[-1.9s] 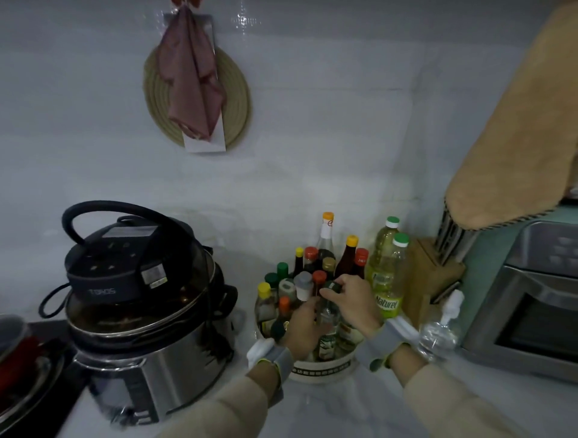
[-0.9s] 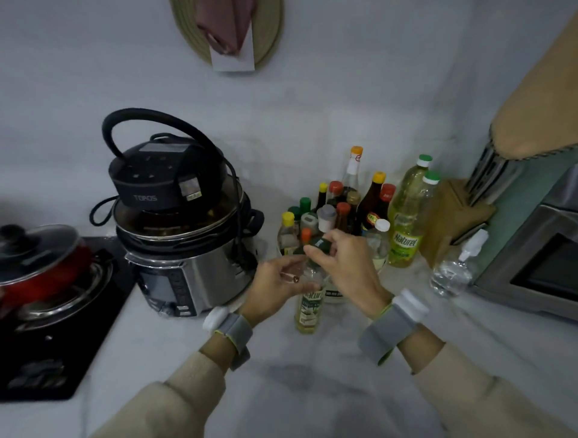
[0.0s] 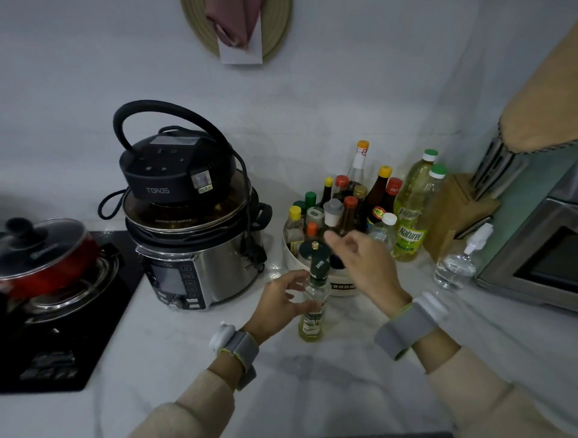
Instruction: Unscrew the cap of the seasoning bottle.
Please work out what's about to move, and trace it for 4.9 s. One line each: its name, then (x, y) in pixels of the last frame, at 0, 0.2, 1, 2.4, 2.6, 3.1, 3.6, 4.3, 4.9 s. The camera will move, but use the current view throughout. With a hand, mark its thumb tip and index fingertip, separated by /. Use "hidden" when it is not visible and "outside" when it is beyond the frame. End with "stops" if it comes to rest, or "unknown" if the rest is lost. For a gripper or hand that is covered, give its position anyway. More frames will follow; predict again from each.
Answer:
dark green screw cap: (320, 265) (320, 267) hidden hidden hidden (316, 270) (313, 270) (314, 273) (315, 276)
left hand: (321, 304)/(314, 274) (335, 299)/(322, 266) (340, 285)/(324, 272) (333, 288)/(324, 284) (340, 293)/(323, 265) (339, 295)/(333, 282) (336, 295)/(329, 284) (339, 291)/(322, 284) (333, 299)/(329, 289)
right hand: (326, 233)/(336, 250) (325, 221)/(345, 258) (315, 273)/(320, 279) (316, 271)/(322, 278) (310, 273)/(327, 283) (297, 249)/(326, 261) (297, 261)/(328, 272) (310, 267)/(319, 277) (302, 258)/(323, 262)

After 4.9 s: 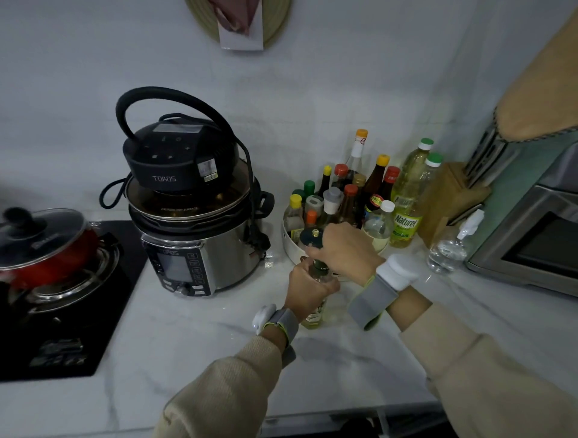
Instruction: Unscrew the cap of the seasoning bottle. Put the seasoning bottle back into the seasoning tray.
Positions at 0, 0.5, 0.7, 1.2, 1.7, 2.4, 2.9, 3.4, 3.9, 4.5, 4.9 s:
dark green screw cap: (320, 260) (320, 245) (321, 253) (321, 256) (321, 249) (320, 243) (318, 247) (318, 253) (330, 256) (343, 259) (349, 265)
left hand: (336, 282)/(332, 273) (335, 278)/(331, 271) (336, 279)/(333, 266) (337, 281)/(332, 272) (334, 280)/(333, 271) (334, 281)/(336, 269) (337, 280)/(335, 269) (340, 277)/(333, 265) (345, 285)/(335, 263) (339, 284)/(334, 269) (336, 285)/(317, 250)
right hand: (307, 243)/(328, 247) (299, 255)/(310, 241) (309, 252)/(328, 254) (304, 243)/(330, 251) (307, 262)/(306, 244) (296, 256)/(314, 239) (299, 261)/(309, 239) (312, 240)/(320, 238) (314, 245)/(320, 253) (339, 248)/(347, 254) (342, 246)/(348, 259)

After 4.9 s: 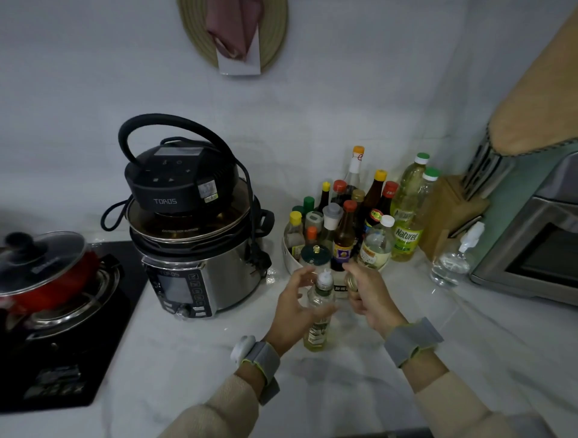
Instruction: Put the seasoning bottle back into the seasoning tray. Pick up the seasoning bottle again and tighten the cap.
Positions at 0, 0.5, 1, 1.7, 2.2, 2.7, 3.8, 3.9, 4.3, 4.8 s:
dark green screw cap: (351, 283) (353, 284) (355, 273) (323, 274) (325, 274) (326, 273) (325, 279) stops
left hand: (339, 304)/(318, 268) (334, 284)/(330, 267) (338, 299)/(319, 261) (336, 316)/(329, 292) (342, 313)/(327, 292) (336, 316)/(330, 291) stops
right hand: (344, 263)/(350, 276) (347, 266)/(354, 282) (353, 256)/(354, 271) (307, 272)/(317, 264) (315, 282)/(328, 275) (324, 286)/(307, 267) (311, 276)/(325, 275) (311, 271)/(326, 280) (306, 272)/(330, 281) (308, 276)/(329, 279)

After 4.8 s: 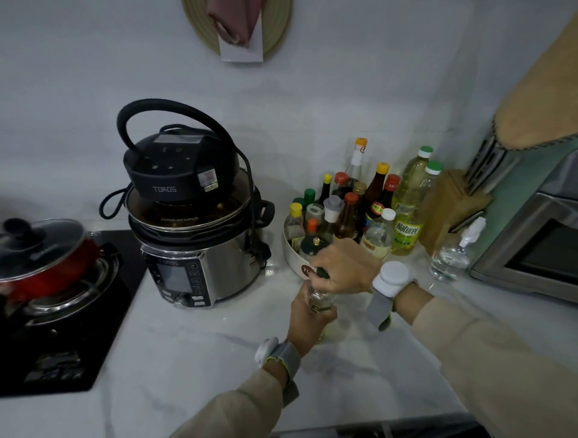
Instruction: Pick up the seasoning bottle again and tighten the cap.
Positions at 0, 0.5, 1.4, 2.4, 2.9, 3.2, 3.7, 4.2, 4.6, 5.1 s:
right hand: (308, 268)/(329, 271) (311, 262)/(326, 269) (300, 267)/(331, 271) (305, 273)/(318, 255) (320, 268)/(326, 281) (306, 277)/(321, 264) (315, 260)/(328, 279) (308, 269)/(327, 271) (315, 263)/(327, 281) (308, 276)/(327, 275)

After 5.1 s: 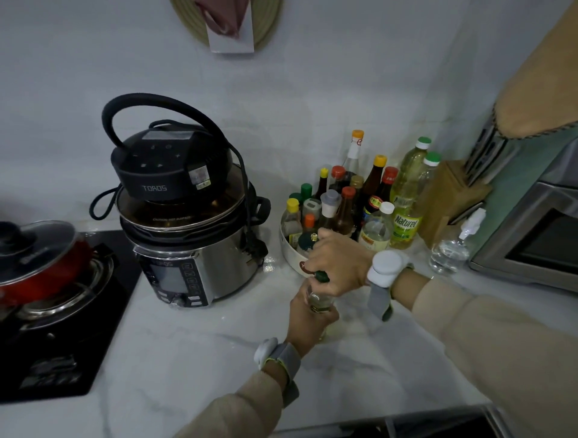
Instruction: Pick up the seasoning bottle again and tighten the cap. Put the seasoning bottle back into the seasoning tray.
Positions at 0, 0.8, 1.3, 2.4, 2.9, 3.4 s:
small clear glass oil bottle with green label: (320, 307) (318, 308) (318, 308) (343, 250) (358, 230) (359, 232)
dark green screw cap: (322, 276) (319, 273) (317, 271) (356, 208) (365, 197) (365, 203)
left hand: (335, 314)/(329, 288) (342, 307)/(322, 275) (340, 303)/(326, 271) (355, 267)/(343, 240) (368, 240)/(354, 225) (364, 249)/(350, 230)
right hand: (306, 273)/(326, 272) (311, 264)/(324, 275) (314, 261)/(325, 278) (338, 215)/(350, 218) (352, 203)/(363, 206) (353, 208)/(366, 214)

